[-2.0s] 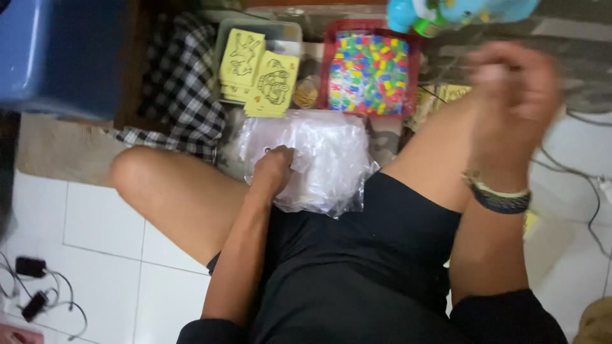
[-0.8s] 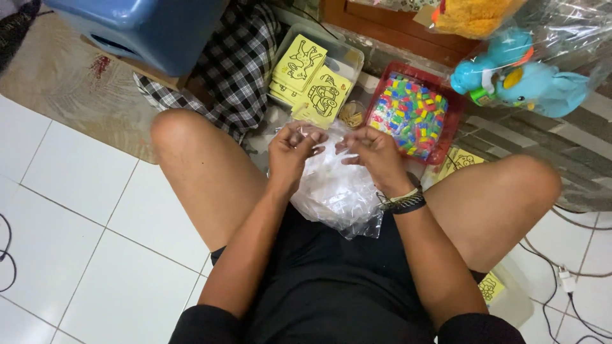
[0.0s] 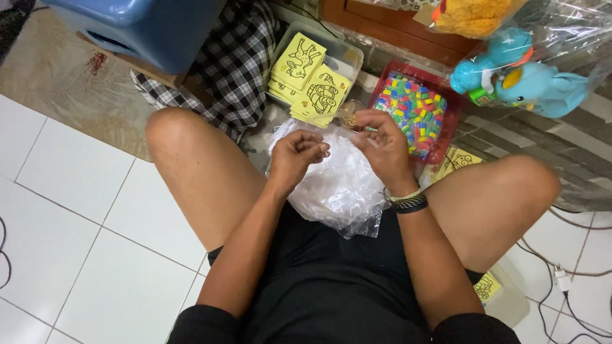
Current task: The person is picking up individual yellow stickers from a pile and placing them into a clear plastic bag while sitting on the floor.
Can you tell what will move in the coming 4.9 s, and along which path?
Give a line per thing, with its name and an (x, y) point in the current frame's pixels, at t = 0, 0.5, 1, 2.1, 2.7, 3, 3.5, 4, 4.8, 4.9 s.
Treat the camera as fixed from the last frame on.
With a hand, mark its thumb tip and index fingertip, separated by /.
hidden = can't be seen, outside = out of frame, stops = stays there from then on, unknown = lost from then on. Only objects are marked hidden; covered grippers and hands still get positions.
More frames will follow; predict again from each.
yellow card with car drawing: (322, 95) (322, 95) (321, 95) (310, 85) (418, 92) (390, 120) (365, 144) (340, 147) (326, 168) (328, 161)
small clear plastic bag: (339, 137) (300, 133) (252, 93) (276, 104) (351, 142) (355, 160) (355, 163) (341, 146) (329, 161) (331, 156)
left hand: (325, 148)/(320, 139) (311, 136)/(307, 128) (272, 113)/(267, 107) (285, 122)/(279, 114) (333, 151)/(332, 142) (341, 165)/(341, 155) (338, 167)/(340, 157) (333, 155)/(335, 142) (329, 159)/(332, 146) (331, 162)/(332, 151)
right hand: (348, 137)/(358, 120) (354, 127)/(353, 117) (314, 124)/(309, 92) (338, 91)/(331, 88) (447, 101)/(460, 86) (421, 104)/(427, 100) (380, 121)/(382, 118) (377, 110)/(375, 99) (343, 151)/(342, 147) (344, 145)/(343, 141)

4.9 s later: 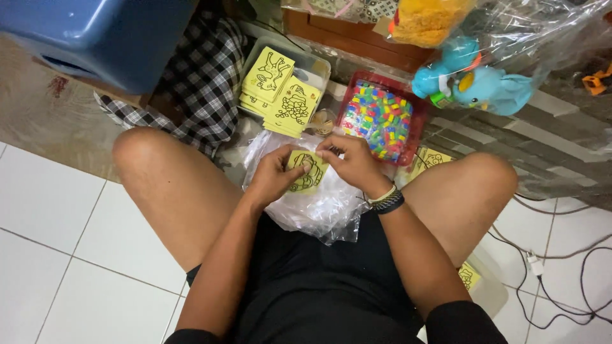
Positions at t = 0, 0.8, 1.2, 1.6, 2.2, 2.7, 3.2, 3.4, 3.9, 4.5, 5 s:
yellow card with car drawing: (307, 170) (301, 152) (303, 153) (307, 155) (312, 159) (303, 152) (288, 142) (290, 143) (297, 146) (309, 158) (309, 159)
small clear plastic bag: (308, 165) (303, 139) (305, 140) (311, 145) (314, 153) (306, 142) (290, 130) (291, 131) (299, 135) (313, 148) (312, 149)
small packet of colorful pieces: hidden hidden (403, 115) (375, 120) (336, 141) (311, 143) (293, 131) (295, 131) (303, 137) (316, 152) (314, 157)
thin wooden stick: hidden hidden hidden hidden hidden hidden hidden hidden (344, 118) (330, 133) (317, 142)
left hand: (308, 172)/(309, 160) (302, 154)/(297, 149) (303, 156)/(298, 149) (304, 160)/(302, 151) (308, 166)/(309, 154) (308, 155)/(303, 149) (290, 144)/(283, 140) (291, 144)/(285, 140) (299, 150)/(294, 144) (305, 162)/(305, 152) (314, 161)/(311, 156)
right hand: (320, 154)/(318, 150) (402, 131)/(406, 134) (415, 112)/(414, 108) (380, 119)/(378, 109) (333, 144)/(332, 140) (359, 109)/(356, 99) (331, 136)/(328, 131) (334, 134)/(327, 133) (350, 107)/(350, 106) (336, 125)/(341, 120) (315, 142)/(317, 136)

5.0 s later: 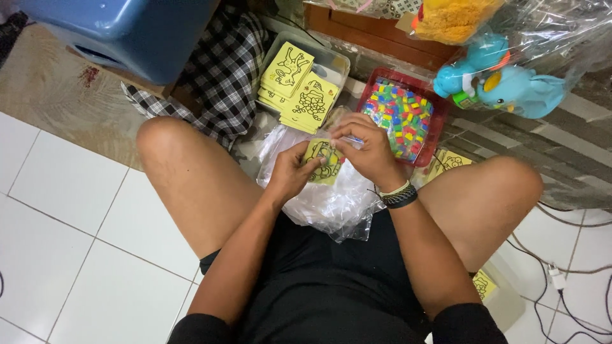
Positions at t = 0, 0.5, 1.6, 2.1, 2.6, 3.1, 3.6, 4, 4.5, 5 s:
yellow card with car drawing: (323, 161) (325, 161) (314, 154) (311, 154) (317, 145) (482, 145) outside (460, 338) (469, 330) hidden
small clear plastic bag: (326, 151) (326, 150) (315, 150) (311, 153) (318, 144) (483, 144) outside (460, 338) (469, 330) hidden
small packet of colorful pieces: (328, 159) (328, 163) (312, 168) (308, 167) (319, 163) (464, 168) outside (442, 342) hidden hidden
left hand: (328, 163)/(325, 158) (328, 164)/(317, 132) (310, 142)/(311, 127) (302, 139)/(299, 141) (302, 138)/(297, 139) (314, 152)/(315, 144) (332, 174)/(332, 159) (341, 178)/(332, 166) (334, 173)/(325, 161) (310, 172)/(313, 162)
right hand: (330, 143)/(331, 138) (338, 135)/(340, 141) (333, 139)/(337, 111) (329, 137)/(333, 134) (334, 141)/(336, 136) (507, 160)/(517, 148) outside outside (439, 334)/(456, 326) (543, 248)/(541, 243)

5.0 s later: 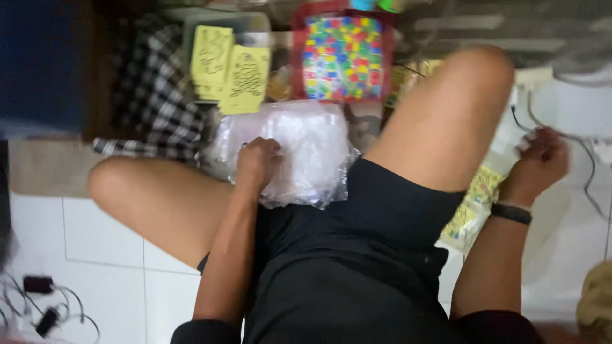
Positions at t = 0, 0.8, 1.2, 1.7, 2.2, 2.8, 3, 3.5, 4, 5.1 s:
yellow card with flower drawing: (246, 78) (246, 78) (246, 78) (246, 78) (246, 78) (250, 87) (252, 89) (277, 66) (338, 63) (318, 63)
small clear plastic bag: hidden (252, 127) (258, 121) (263, 119) (265, 135) (186, 118) (179, 116) (219, 134) (263, 133) (272, 135)
left hand: (279, 160)/(277, 150) (239, 138)/(224, 123) (251, 133)/(245, 120) (255, 134)/(249, 124) (259, 143)/(256, 135) (186, 138)/(182, 132) (185, 138)/(182, 132) (205, 135)/(205, 128) (247, 138)/(248, 136) (255, 141)/(256, 136)
right hand: (542, 138)/(538, 134) (276, 125)/(274, 120) (273, 121)/(277, 120) (275, 97)/(279, 70) (267, 131)/(267, 120) (266, 115)/(249, 105) (262, 112)/(258, 108) (277, 70)/(269, 64) (337, 40)/(338, 25) (318, 26)/(315, 40)

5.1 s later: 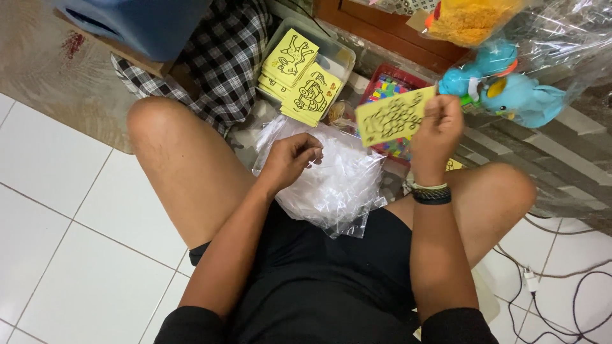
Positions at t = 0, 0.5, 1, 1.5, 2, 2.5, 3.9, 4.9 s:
yellow card with flower drawing: (396, 117) (388, 108) (359, 130) (357, 125) (360, 128) (362, 128) (336, 155) (332, 148)
left hand: (318, 152)/(320, 148) (319, 152)/(322, 150) (321, 153)/(322, 151) (319, 151)/(321, 148) (320, 152)/(323, 145) (322, 151)/(326, 144) (323, 153)/(324, 142) (320, 144)/(322, 136)
right hand: (438, 99)/(428, 106) (417, 102)/(421, 102) (388, 116)/(389, 110) (385, 112)/(387, 106) (384, 111)/(387, 105) (385, 110)/(385, 104) (346, 142)/(349, 132) (339, 139)/(341, 124)

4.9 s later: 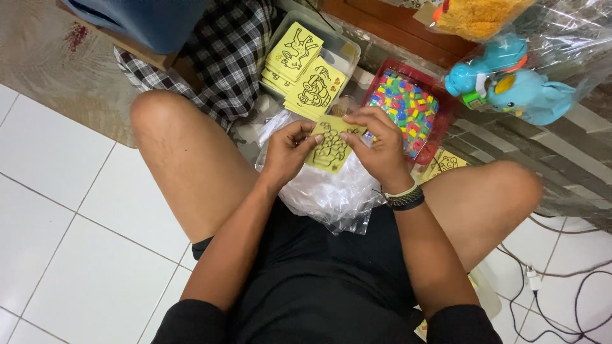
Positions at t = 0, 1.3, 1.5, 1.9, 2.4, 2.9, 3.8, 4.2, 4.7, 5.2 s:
yellow card with flower drawing: (334, 143) (318, 140) (318, 139) (329, 149) (330, 151) (331, 151) (330, 142) (336, 145) (333, 149) (322, 144)
small clear plastic bag: (335, 141) (321, 129) (320, 129) (333, 143) (335, 143) (335, 144) (334, 131) (338, 134) (336, 138) (324, 139)
small packet of colorful pieces: hidden hidden (419, 111) (374, 108) (368, 118) (356, 128) (332, 139) (331, 150) (331, 164) (322, 158)
left hand: (322, 139)/(323, 131) (312, 138)/(309, 130) (311, 138)/(309, 131) (322, 149)/(323, 140) (320, 150)/(324, 141) (322, 153)/(326, 142) (322, 142)/(324, 132) (335, 148)/(328, 125) (328, 141)/(311, 95) (318, 132)/(321, 113)
right hand: (341, 134)/(343, 119) (408, 121)/(402, 122) (429, 110)/(425, 107) (380, 109)/(388, 107) (370, 119)/(370, 105) (356, 127)/(357, 119) (374, 108)/(386, 84) (352, 130)/(348, 130) (356, 117)/(347, 125) (339, 131)/(339, 112)

